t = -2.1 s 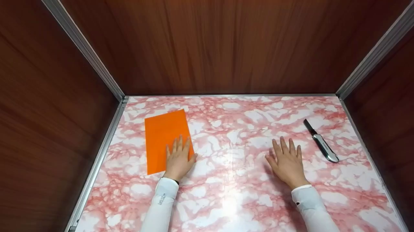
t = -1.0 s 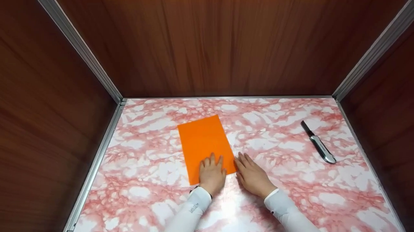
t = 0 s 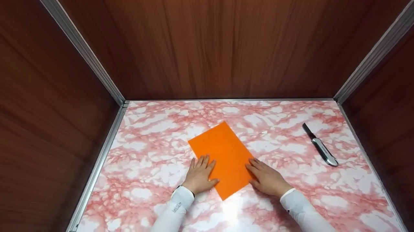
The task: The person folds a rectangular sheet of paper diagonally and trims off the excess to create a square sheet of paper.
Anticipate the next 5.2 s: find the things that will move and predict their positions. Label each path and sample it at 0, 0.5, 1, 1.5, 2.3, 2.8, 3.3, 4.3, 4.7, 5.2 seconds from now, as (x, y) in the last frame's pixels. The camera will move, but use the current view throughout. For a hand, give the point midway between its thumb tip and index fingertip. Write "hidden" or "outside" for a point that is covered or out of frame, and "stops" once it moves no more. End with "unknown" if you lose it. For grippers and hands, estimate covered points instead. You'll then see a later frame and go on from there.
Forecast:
orange sheet of paper: (224, 157) (233, 159) (236, 160) (236, 158) (230, 152) stops
left hand: (221, 167) (234, 172) (237, 175) (233, 170) (229, 168) (226, 162) (233, 158) (242, 163) (240, 162) (243, 165)
right hand: (251, 170) (249, 179) (257, 181) (257, 175) (271, 165) (272, 163) (269, 162) (274, 165) (273, 163) (274, 166)

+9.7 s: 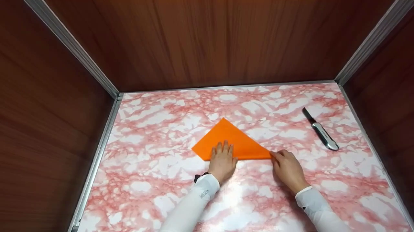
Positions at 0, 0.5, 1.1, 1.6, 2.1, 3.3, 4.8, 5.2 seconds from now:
right hand: (274, 153) (268, 155) (247, 158) (249, 160) (249, 161) (249, 161) (247, 162) (243, 164)

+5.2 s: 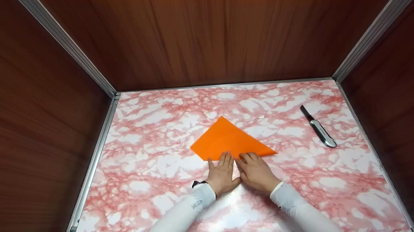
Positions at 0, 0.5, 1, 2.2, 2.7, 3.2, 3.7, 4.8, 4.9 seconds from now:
right hand: (242, 162) (241, 162) (245, 162) (265, 160) (276, 160) stops

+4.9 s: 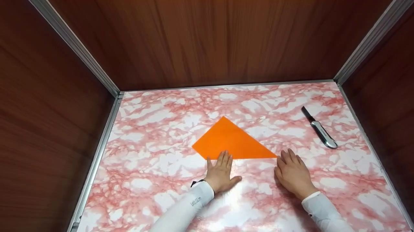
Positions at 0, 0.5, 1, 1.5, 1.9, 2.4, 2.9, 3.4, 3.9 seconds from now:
orange sheet of paper: (229, 142) (231, 142) (241, 144) (241, 143) (241, 142) (241, 138) (240, 128) (244, 128) (245, 133)
left hand: (240, 164) (239, 163) (239, 158) (241, 153) (239, 154) (228, 148) (220, 129) stops
right hand: (280, 160) (279, 160) (264, 137) (263, 134) (257, 136) (257, 132) (262, 123) (268, 122) (270, 126)

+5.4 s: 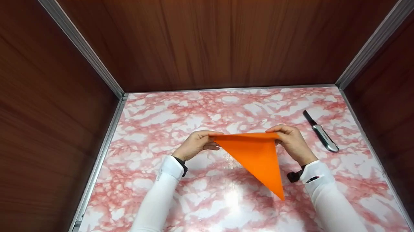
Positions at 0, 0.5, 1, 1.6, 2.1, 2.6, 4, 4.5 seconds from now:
orange sheet of paper: (256, 155) (256, 155) (253, 155) (245, 152) (245, 149) (244, 147) (238, 145) (237, 149)
left hand: (222, 134) (220, 137) (220, 137) (221, 135) (223, 134) (220, 136) (230, 137) (247, 135)
right hand: (272, 130) (273, 132) (271, 132) (269, 133) (267, 135) (268, 136) (255, 133) (250, 134)

